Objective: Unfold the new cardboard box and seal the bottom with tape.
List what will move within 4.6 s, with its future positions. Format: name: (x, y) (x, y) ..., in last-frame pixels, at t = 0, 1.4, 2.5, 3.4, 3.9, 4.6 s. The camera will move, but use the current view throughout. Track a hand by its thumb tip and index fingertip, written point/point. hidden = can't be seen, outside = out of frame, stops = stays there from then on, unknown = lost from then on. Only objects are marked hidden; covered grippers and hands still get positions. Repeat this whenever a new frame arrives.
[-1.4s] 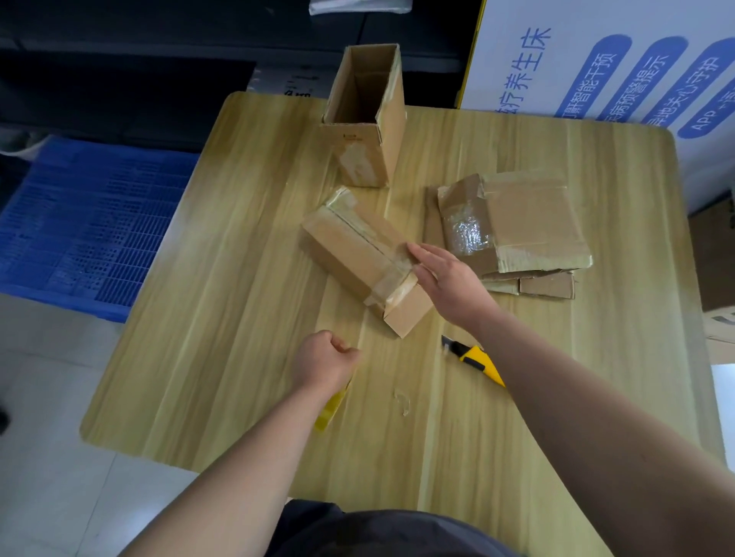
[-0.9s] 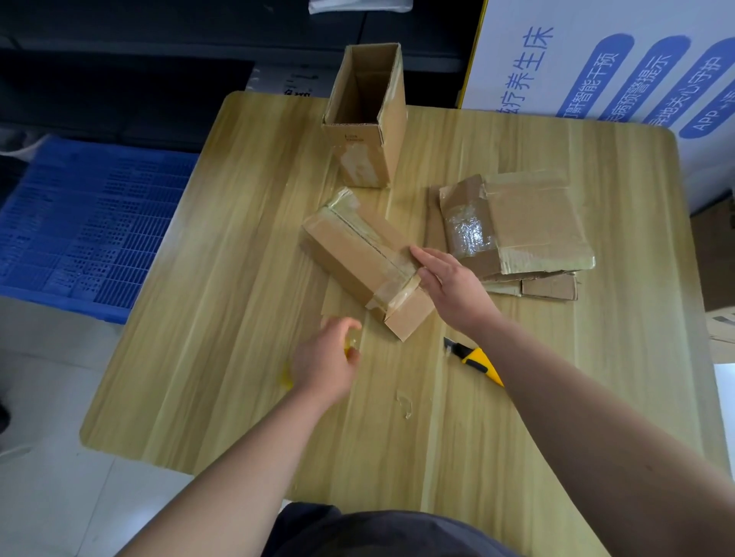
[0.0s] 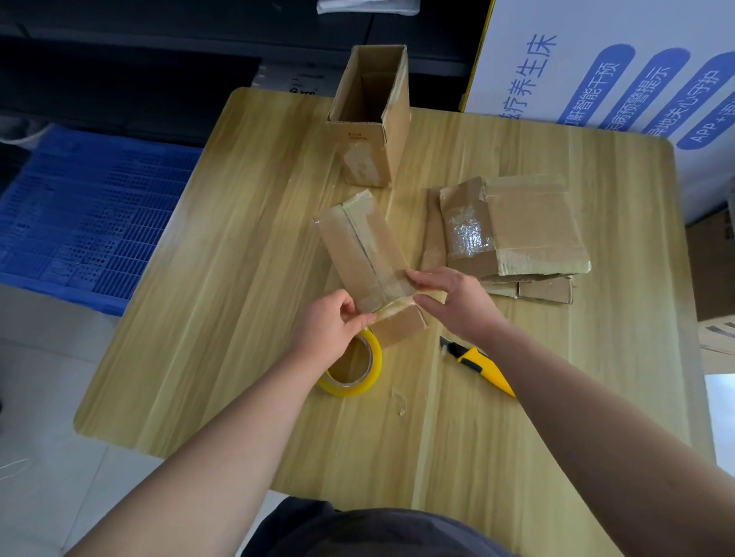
small taped cardboard box: (367, 262) (373, 255) (373, 256) (382, 325) (390, 360) (392, 361)
yellow tape roll: (349, 362) (349, 362) (349, 362) (323, 320) (341, 367) (393, 282)
left hand: (376, 316)/(351, 317) (393, 298)/(368, 273) (373, 319)/(338, 274) (350, 323)/(301, 283) (358, 376)/(324, 303) (409, 304)/(370, 220)
right hand: (417, 299)/(407, 273) (421, 290)/(414, 269) (428, 272)/(416, 262) (377, 352)/(400, 297) (408, 403)/(412, 373) (406, 305)/(414, 272)

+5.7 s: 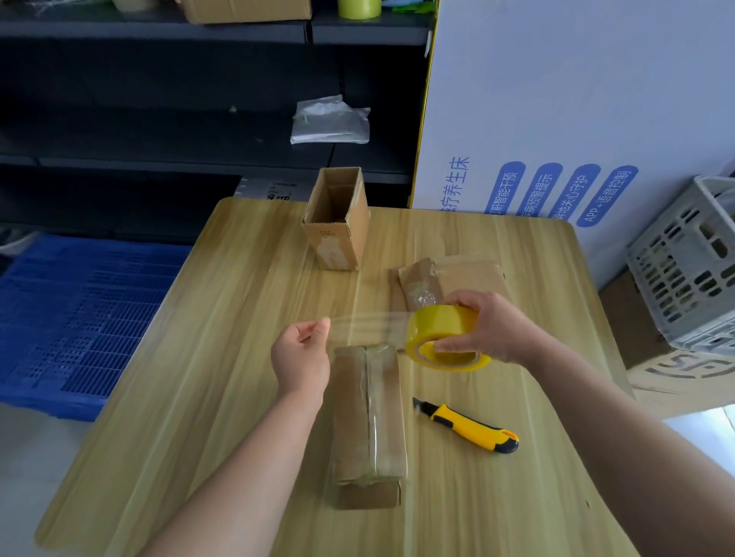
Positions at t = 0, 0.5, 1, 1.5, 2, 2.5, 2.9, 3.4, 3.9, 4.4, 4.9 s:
small taped cardboard box: (370, 421) (370, 421) (372, 433) (360, 433) (319, 395) (320, 398) (321, 412) (345, 362) (346, 344) (347, 339) (340, 352)
yellow tape roll: (448, 336) (432, 340) (430, 369) (428, 389) (398, 419) (395, 440) (399, 451) (386, 455) (368, 437) (369, 425) (348, 443)
yellow and black utility knife: (469, 427) (469, 427) (469, 427) (469, 427) (469, 427) (469, 427) (469, 427) (469, 427) (463, 424) (391, 334) (378, 344)
left hand: (321, 316)/(321, 326) (320, 341)/(322, 353) (335, 357)/(319, 363) (342, 365)/(340, 354) (349, 362)/(328, 342) (349, 375)/(329, 336) (377, 440)/(368, 448) (373, 414)/(367, 410) (372, 385)/(366, 389) (382, 377)/(374, 381) (378, 401)/(370, 401)
right hand: (428, 347)/(435, 306) (420, 359)/(420, 325) (417, 383)/(424, 348) (411, 396)/(427, 377) (394, 423)/(402, 417) (399, 434)/(392, 432) (405, 439)/(391, 437) (393, 436)/(375, 437) (476, 439)/(475, 419) (391, 349)/(385, 337) (380, 360)/(377, 342)

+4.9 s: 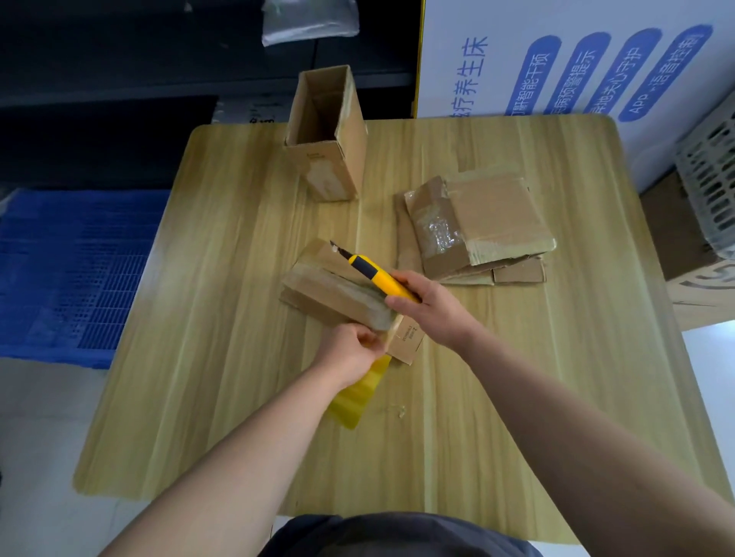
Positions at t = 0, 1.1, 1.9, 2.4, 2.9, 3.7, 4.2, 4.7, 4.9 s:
small taped cardboard box: (342, 293) (357, 278) (356, 279) (363, 278) (365, 278) (363, 279) (362, 278) (366, 275) (368, 275)
yellow tape roll: (358, 388) (366, 376) (358, 379) (340, 395) (352, 384) (340, 365) (344, 373) (360, 370) (360, 370)
yellow and black utility knife: (385, 281) (459, 356) (469, 368) (475, 375) stops
left hand: (389, 341)/(381, 342) (391, 333)/(385, 338) (384, 336)/(377, 341) (367, 347)/(348, 344) (377, 342)/(367, 354) (355, 359)/(351, 324) (361, 337)/(355, 333) (388, 324)/(375, 334) (377, 331)/(376, 331)
right hand: (388, 299)/(384, 279) (453, 357)/(467, 375) (419, 303)/(412, 275) (406, 303)/(402, 277) (407, 301)/(402, 275) (408, 298)/(402, 273) (417, 292)/(401, 275) (432, 285)/(408, 277) (435, 293)/(411, 278)

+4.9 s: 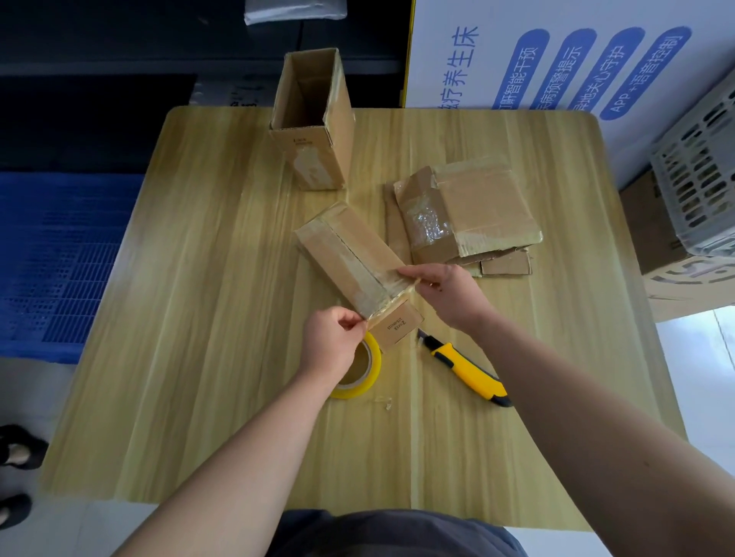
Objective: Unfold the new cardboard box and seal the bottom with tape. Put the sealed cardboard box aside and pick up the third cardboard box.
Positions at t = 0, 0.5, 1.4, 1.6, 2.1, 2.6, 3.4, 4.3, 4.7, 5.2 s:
small taped cardboard box: (356, 266) (356, 265) (356, 269) (358, 269) (355, 263) (340, 248) (311, 238) (295, 239) (300, 243) (300, 243)
left hand: (366, 323)/(364, 323) (371, 326)/(357, 318) (368, 319)/(353, 317) (372, 318)/(354, 322) (312, 234)/(283, 216) (267, 226)/(272, 235) (241, 239)/(252, 243) (361, 201)/(348, 192) (442, 217)/(421, 211) (435, 238)/(416, 232)
right hand: (424, 284)/(400, 269) (417, 285)/(407, 268) (414, 284)/(408, 273) (415, 280)/(411, 273) (383, 230)/(367, 231) (362, 238)/(383, 227) (349, 235)/(357, 196) (455, 207)/(458, 186) (526, 220)/(530, 209) (503, 234)/(520, 190)

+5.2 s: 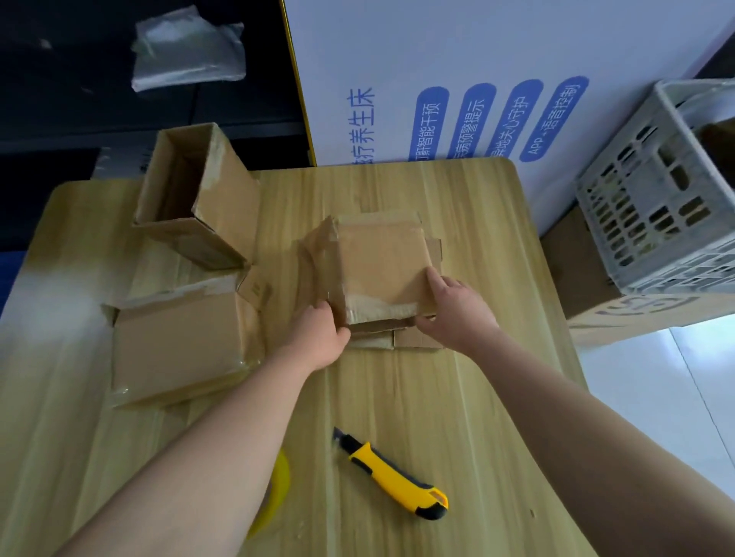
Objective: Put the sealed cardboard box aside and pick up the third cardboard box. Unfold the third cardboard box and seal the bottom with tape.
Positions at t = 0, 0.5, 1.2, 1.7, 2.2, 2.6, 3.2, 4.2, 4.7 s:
yellow tape roll: (264, 488) (264, 488) (264, 488) (264, 488) (264, 488) (264, 488) (264, 488) (264, 488) (239, 488)
folding cardboard box with old shiny tape: (373, 273) (357, 357) outside (384, 504) (389, 535) (385, 530) (384, 544) (379, 541) (359, 533)
left hand: (343, 323)/(325, 314) (287, 343)/(282, 372) (265, 506)/(260, 538) (324, 479)/(296, 518) (355, 518)/(292, 541) (358, 532)/(341, 482) outside/(342, 512) (336, 524)/(336, 506) (267, 521)/(261, 483)
right hand: (415, 314)/(430, 261) (434, 335)/(418, 301) (444, 517)/(430, 486) (464, 450)/(475, 428) (421, 512)/(464, 495) (415, 515)/(432, 496) (472, 483)/(437, 485) (426, 512)/(419, 479) (382, 511)/(369, 461)

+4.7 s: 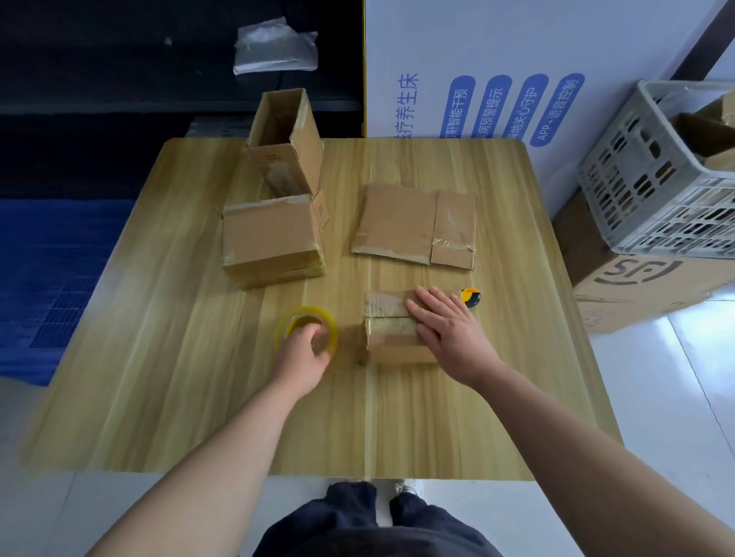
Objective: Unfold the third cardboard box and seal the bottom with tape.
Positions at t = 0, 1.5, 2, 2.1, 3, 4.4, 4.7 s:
yellow tape roll: (305, 335) (391, 309) (388, 316) (390, 315) (405, 303) (444, 289) (444, 285)
folding cardboard box with old shiny tape: (402, 327) (421, 334) stops
left hand: (329, 347)/(324, 327) (393, 352)/(395, 328) (385, 253)/(375, 266) (385, 250)/(374, 268) (365, 256)/(359, 264) (387, 267)/(387, 276) (377, 263)/(377, 272)
right hand: (416, 323)/(408, 297) (413, 283)/(402, 298) (405, 287)/(396, 299) (409, 284)/(396, 291) (437, 290)/(422, 302) (460, 306)/(463, 284) (456, 311)/(464, 280)

